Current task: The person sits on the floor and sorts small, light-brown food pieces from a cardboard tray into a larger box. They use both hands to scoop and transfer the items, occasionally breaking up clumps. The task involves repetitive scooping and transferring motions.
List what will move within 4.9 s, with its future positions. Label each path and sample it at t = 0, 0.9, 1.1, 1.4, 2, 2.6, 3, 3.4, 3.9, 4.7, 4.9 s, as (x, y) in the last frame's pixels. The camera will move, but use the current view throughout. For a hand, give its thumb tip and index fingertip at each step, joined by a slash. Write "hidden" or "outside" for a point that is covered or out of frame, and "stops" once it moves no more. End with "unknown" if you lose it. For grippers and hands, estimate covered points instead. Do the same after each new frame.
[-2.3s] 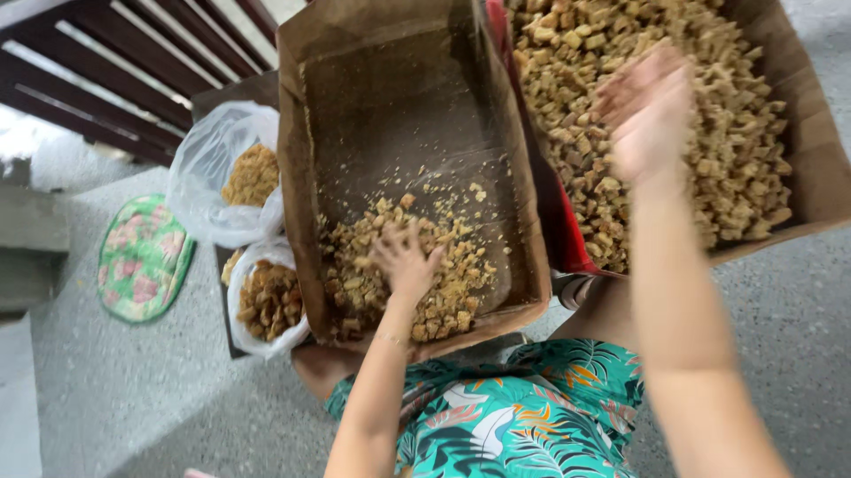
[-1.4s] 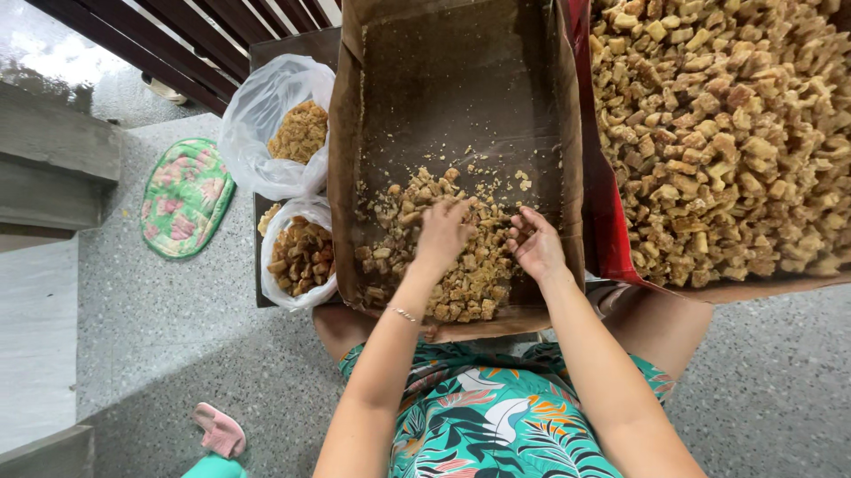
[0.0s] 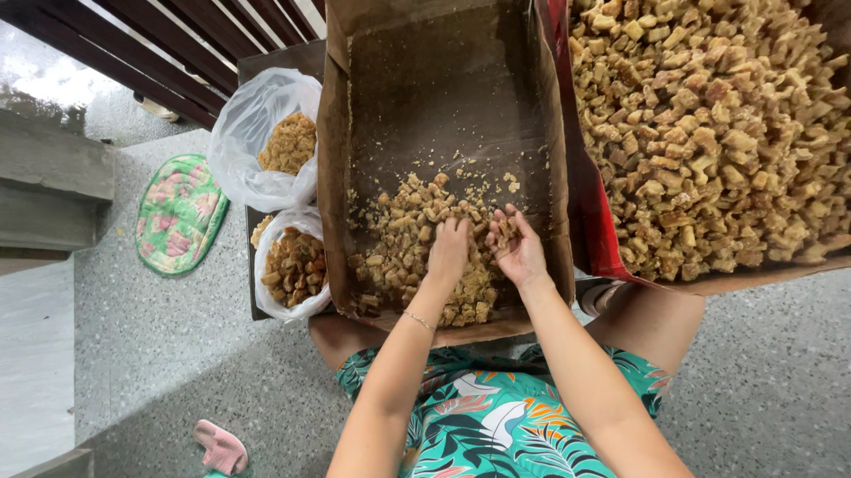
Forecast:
left hand: (461, 236)/(465, 220) (442, 226)/(434, 194) (446, 237)/(438, 208) (434, 234)/(436, 222) (478, 219)/(488, 207) (480, 213)/(483, 188) (432, 258)/(420, 223) (435, 253)/(417, 230) (408, 220)/(424, 222) (475, 216)/(483, 206) (479, 206)/(488, 182)
right hand: (520, 215)/(510, 207) (528, 209)/(498, 207) (531, 208)/(499, 206) (530, 208)/(499, 205) (523, 204)/(490, 201) (522, 206)/(490, 205) (533, 202)/(507, 201) (530, 203)/(506, 201) (526, 207)/(499, 199) (519, 205)/(488, 199) (519, 204)/(487, 200)

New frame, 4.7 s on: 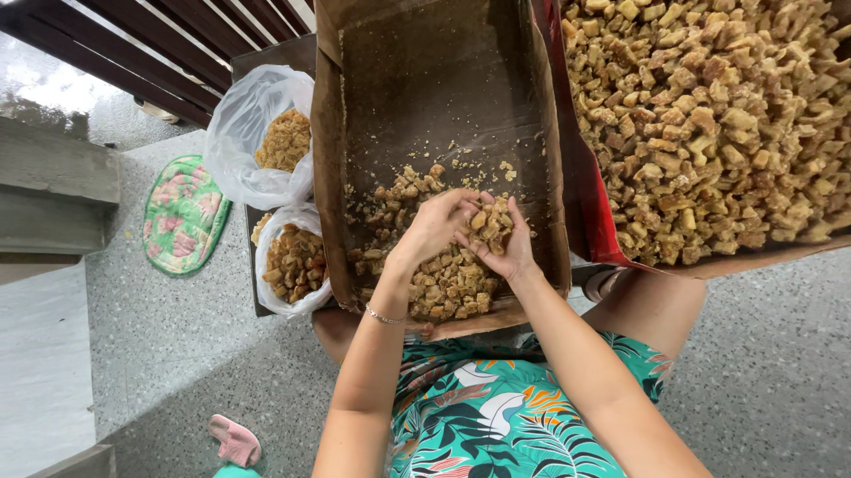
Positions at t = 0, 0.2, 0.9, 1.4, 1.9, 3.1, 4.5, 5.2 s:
handful of light-brown food pieces: (492, 226) (493, 223) (623, 123) hidden hidden hidden hidden hidden
left hand: (467, 210)/(476, 200) (471, 200)/(479, 176) (407, 239)/(399, 215) (437, 314)/(409, 272) (431, 243)/(403, 207) (413, 265)/(423, 256) (390, 297)/(388, 298) (420, 254)/(428, 229)
right hand: (513, 198)/(482, 193) (513, 196)/(480, 193) (683, 95)/(641, 100) (497, 290)/(504, 253) (461, 223)/(469, 205) (458, 268)/(448, 260) (468, 317)/(468, 311) (505, 214)/(502, 209)

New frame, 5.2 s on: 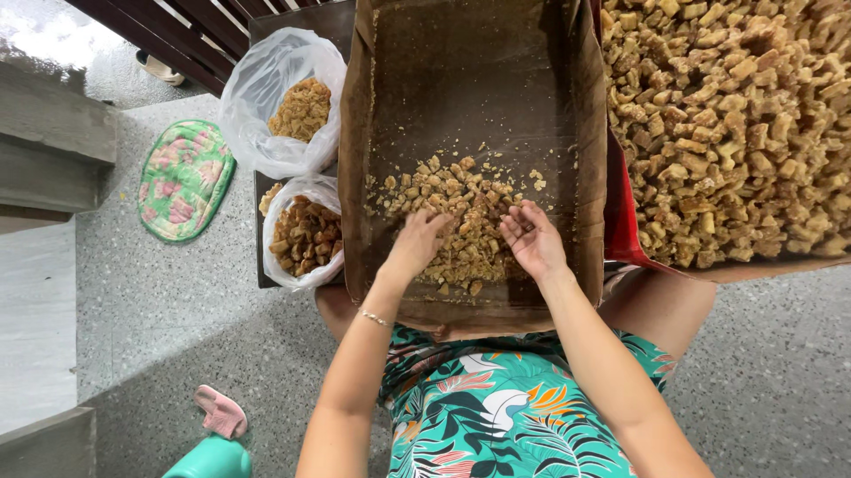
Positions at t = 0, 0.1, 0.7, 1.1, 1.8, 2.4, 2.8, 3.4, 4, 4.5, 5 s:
handful of light-brown food pieces: hidden hidden (516, 219) (518, 215) (541, 213) (533, 219) (523, 224) (534, 225) (524, 228) (522, 228) (511, 229)
left hand: (437, 241)/(447, 217) (437, 232)/(443, 219) (462, 212)/(473, 183) (463, 220)/(468, 207) (478, 231)/(480, 217) (484, 296)/(498, 288) (498, 228)/(509, 212) (488, 190)/(489, 199) (425, 203)/(430, 188) (418, 204)/(419, 198) (457, 210)/(462, 217)
right hand: (527, 209)/(524, 203) (534, 208)/(531, 204) (529, 198)/(505, 199) (542, 199)/(520, 194) (562, 197)/(547, 194) (557, 198)/(537, 194) (550, 197)/(522, 194) (559, 198)/(531, 194) (539, 201)/(517, 206) (542, 202)/(523, 207) (534, 202)/(504, 204)

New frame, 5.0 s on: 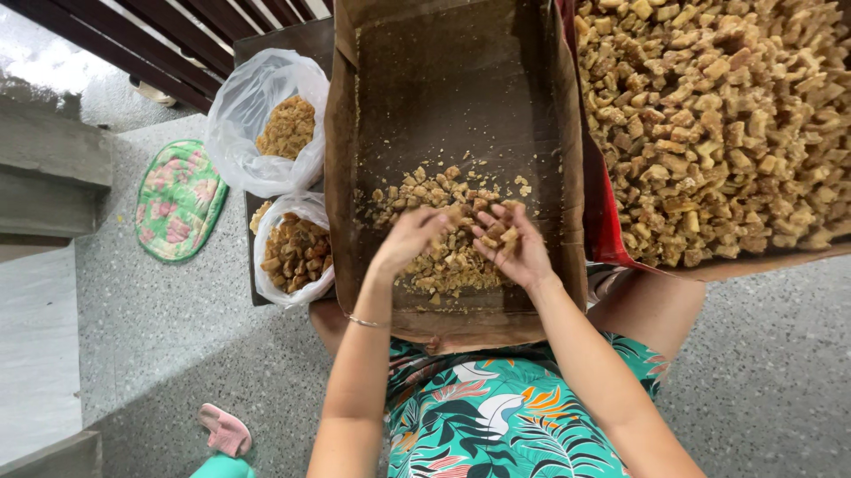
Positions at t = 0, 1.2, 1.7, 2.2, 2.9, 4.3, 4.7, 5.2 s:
handful of light-brown food pieces: (500, 234) (538, 224) hidden hidden hidden hidden hidden hidden
left hand: (445, 219)/(451, 225) (440, 221)/(444, 209) (483, 208)/(484, 185) (460, 202)/(464, 193) (450, 213)/(449, 200) (436, 225)/(434, 207) (434, 210)/(432, 210) (436, 196)/(435, 166)
right hand: (521, 206)/(492, 210) (560, 195)/(541, 206) (633, 156)/(635, 140) (515, 212)/(517, 197) (514, 206)/(496, 205) (538, 205)/(517, 200) (536, 204)/(511, 200) (515, 213)/(499, 210)

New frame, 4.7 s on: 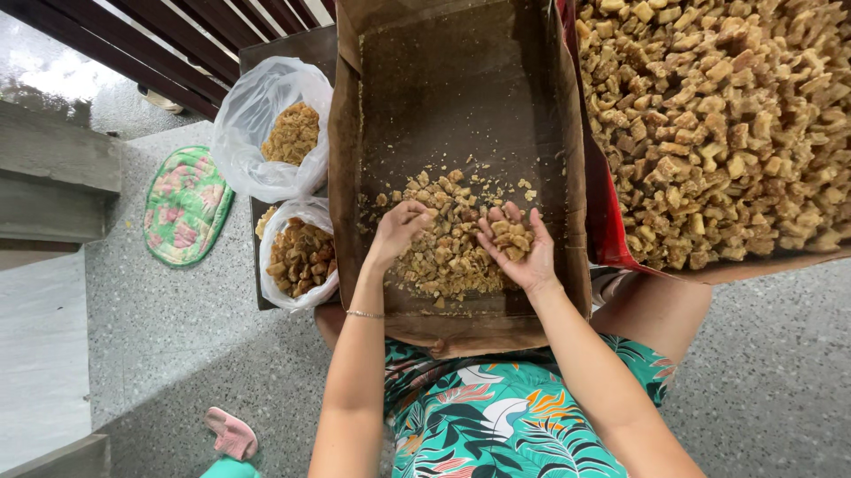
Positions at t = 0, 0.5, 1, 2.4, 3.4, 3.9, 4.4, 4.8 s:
handful of light-brown food pieces: (512, 238) (509, 242) (505, 240) (507, 237) (753, 63) hidden hidden hidden
left hand: (433, 215)/(432, 215) (436, 200)/(435, 171) (447, 208)/(446, 195) (491, 216)/(506, 207) (467, 248)/(445, 213) (454, 208)/(455, 195) (453, 209)/(456, 201) (445, 205)/(456, 197)
right hand: (535, 208)/(510, 204) (515, 218)/(499, 214) (518, 216)/(504, 213) (531, 211)/(501, 209) outside (511, 223)/(510, 205) (511, 232)/(510, 215) (528, 216)/(510, 204)

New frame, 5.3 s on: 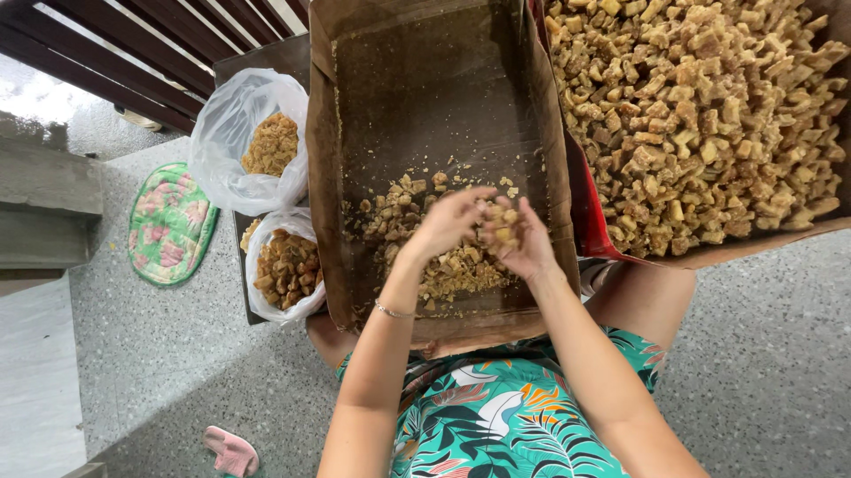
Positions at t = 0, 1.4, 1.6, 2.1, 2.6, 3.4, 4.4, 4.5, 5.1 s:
handful of light-brown food pieces: (500, 224) (512, 215) (513, 222) (531, 216) (529, 217) (504, 221) (712, 125) hidden hidden
left hand: (484, 210)/(496, 199) (461, 210)/(460, 192) (494, 209)/(499, 183) (476, 220)/(483, 217) (474, 214)/(476, 211) (490, 215)/(492, 205) (472, 212)/(478, 201) (486, 215)/(488, 204) (448, 200)/(464, 200)
right hand: (525, 200)/(501, 205) (542, 193)/(517, 191) (537, 192)/(512, 194) (550, 193)/(540, 191) (548, 194)/(537, 190) (528, 192)/(498, 195) (746, 79)/(782, 51) (717, 93)/(752, 69) (503, 222)/(506, 209)

